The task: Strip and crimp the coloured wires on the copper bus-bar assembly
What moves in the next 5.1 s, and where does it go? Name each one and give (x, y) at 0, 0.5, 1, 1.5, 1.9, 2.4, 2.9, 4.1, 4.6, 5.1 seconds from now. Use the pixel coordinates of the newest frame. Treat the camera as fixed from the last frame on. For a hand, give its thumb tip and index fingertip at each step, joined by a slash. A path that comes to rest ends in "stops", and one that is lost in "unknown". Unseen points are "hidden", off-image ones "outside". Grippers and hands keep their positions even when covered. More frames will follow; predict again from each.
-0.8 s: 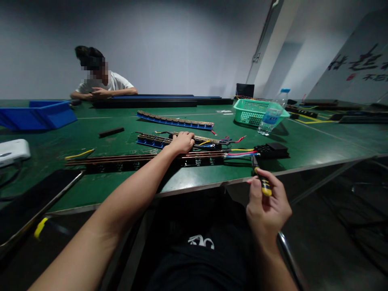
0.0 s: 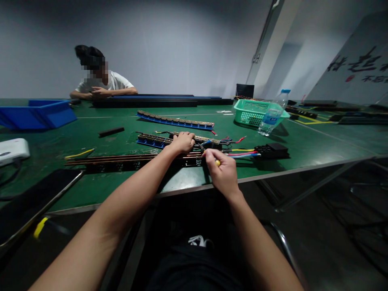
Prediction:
yellow and black pliers: (208, 153) (217, 155) (242, 150) (230, 150) (252, 157) (256, 166) (235, 166) (244, 161) (244, 170) (213, 159)
right hand: (205, 153)/(201, 158) (235, 141)/(223, 145) (261, 138)/(248, 140) (225, 150)/(224, 153) (280, 156)/(265, 145) (283, 169)/(270, 156) (232, 175)/(225, 170) (258, 147)/(252, 156) (236, 160)/(240, 164) (226, 148)/(214, 150)

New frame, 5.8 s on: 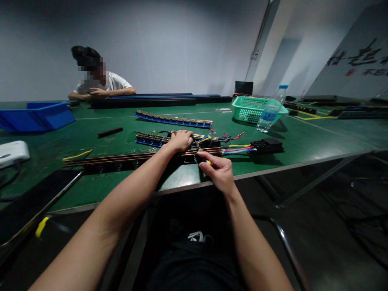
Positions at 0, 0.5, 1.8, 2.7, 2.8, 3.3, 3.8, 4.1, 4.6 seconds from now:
yellow and black pliers: (202, 152) (211, 152) (245, 140) (248, 144) (254, 150) (253, 158) (249, 162) (239, 165) (226, 157)
black connector block with coloured wires: (267, 145) (267, 145) (267, 145) (267, 145) (267, 145) (267, 145) (267, 145) (267, 145) (268, 137)
right hand: (197, 165)/(193, 155) (224, 148)/(215, 149) (241, 139)/(254, 125) (246, 143)/(255, 131) (252, 150)/(261, 140) (253, 169)/(271, 151) (244, 174)/(258, 154) (231, 174)/(238, 156) (222, 171)/(208, 162)

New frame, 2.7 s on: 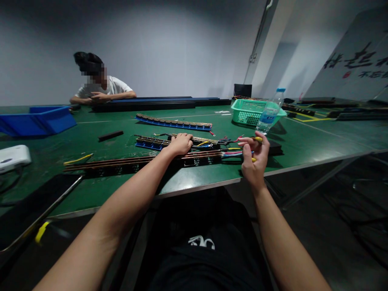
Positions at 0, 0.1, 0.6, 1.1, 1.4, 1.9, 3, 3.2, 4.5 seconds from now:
yellow and black pliers: (247, 147) (253, 153) (252, 161) (248, 165) (238, 168) (225, 160) (235, 164) (236, 166) (235, 170)
black connector block with coloured wires: (274, 149) (274, 149) (274, 149) (274, 149) (274, 149) (266, 140) (266, 149) (265, 152) (266, 149)
right hand: (245, 146)/(254, 134) (251, 153)/(260, 142) (252, 172)/(269, 154) (243, 177)/(257, 157) (230, 176)/(237, 159) (221, 174)/(208, 165) (240, 165)/(240, 173) (244, 166)/(244, 174) (252, 193)/(245, 185)

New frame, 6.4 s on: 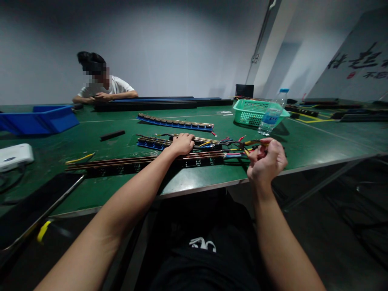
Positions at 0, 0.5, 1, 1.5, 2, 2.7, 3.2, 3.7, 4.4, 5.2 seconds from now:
yellow and black pliers: (246, 148) (230, 149) (245, 154) (258, 167) (250, 164) (246, 163) (240, 162) (237, 165) (243, 160) (245, 169)
black connector block with coloured wires: (271, 150) (271, 150) (271, 150) (271, 150) (271, 150) (271, 150) (272, 140) (274, 131) (273, 143) (274, 150)
right hand: (275, 139)/(263, 143) (226, 150)/(230, 161) (267, 147)/(259, 150) (303, 168)/(287, 171) (282, 171)/(272, 170) (254, 168)/(253, 163) (240, 172)/(237, 166) (229, 182)/(223, 183) (247, 159)/(248, 164) (250, 180)/(247, 173)

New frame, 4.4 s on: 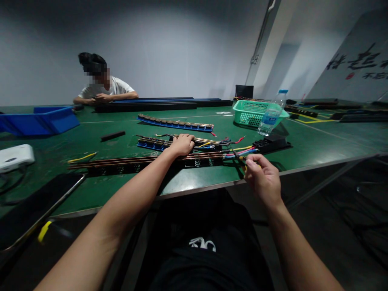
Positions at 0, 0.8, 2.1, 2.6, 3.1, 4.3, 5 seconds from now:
yellow and black pliers: (242, 161) (244, 170) (204, 151) (247, 148) (243, 151) (258, 165) (250, 165)
right hand: (246, 160)/(247, 164) (249, 181)/(246, 173) (202, 151)/(202, 165) (268, 137)/(261, 145) (252, 139)/(247, 148) (293, 161)/(282, 164) (275, 171)/(268, 166)

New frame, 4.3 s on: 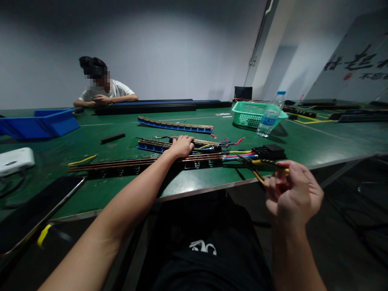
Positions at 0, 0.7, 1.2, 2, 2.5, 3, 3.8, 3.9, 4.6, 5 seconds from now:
yellow and black pliers: (257, 167) (250, 166) (242, 166) (235, 166) (234, 168) (238, 166) (241, 174) (237, 179) (208, 158) (199, 157)
black connector block with coloured wires: (269, 152) (269, 152) (269, 152) (271, 138) (271, 147) (269, 152) stops
right hand: (291, 162)/(281, 165) (274, 172)/(268, 167) (249, 174)/(253, 167) (228, 182)/(223, 183) (226, 184)/(225, 181) (254, 165)/(252, 173) (240, 189)/(241, 180) (231, 201)/(229, 191) (218, 157)/(210, 158) (190, 162)/(195, 177)

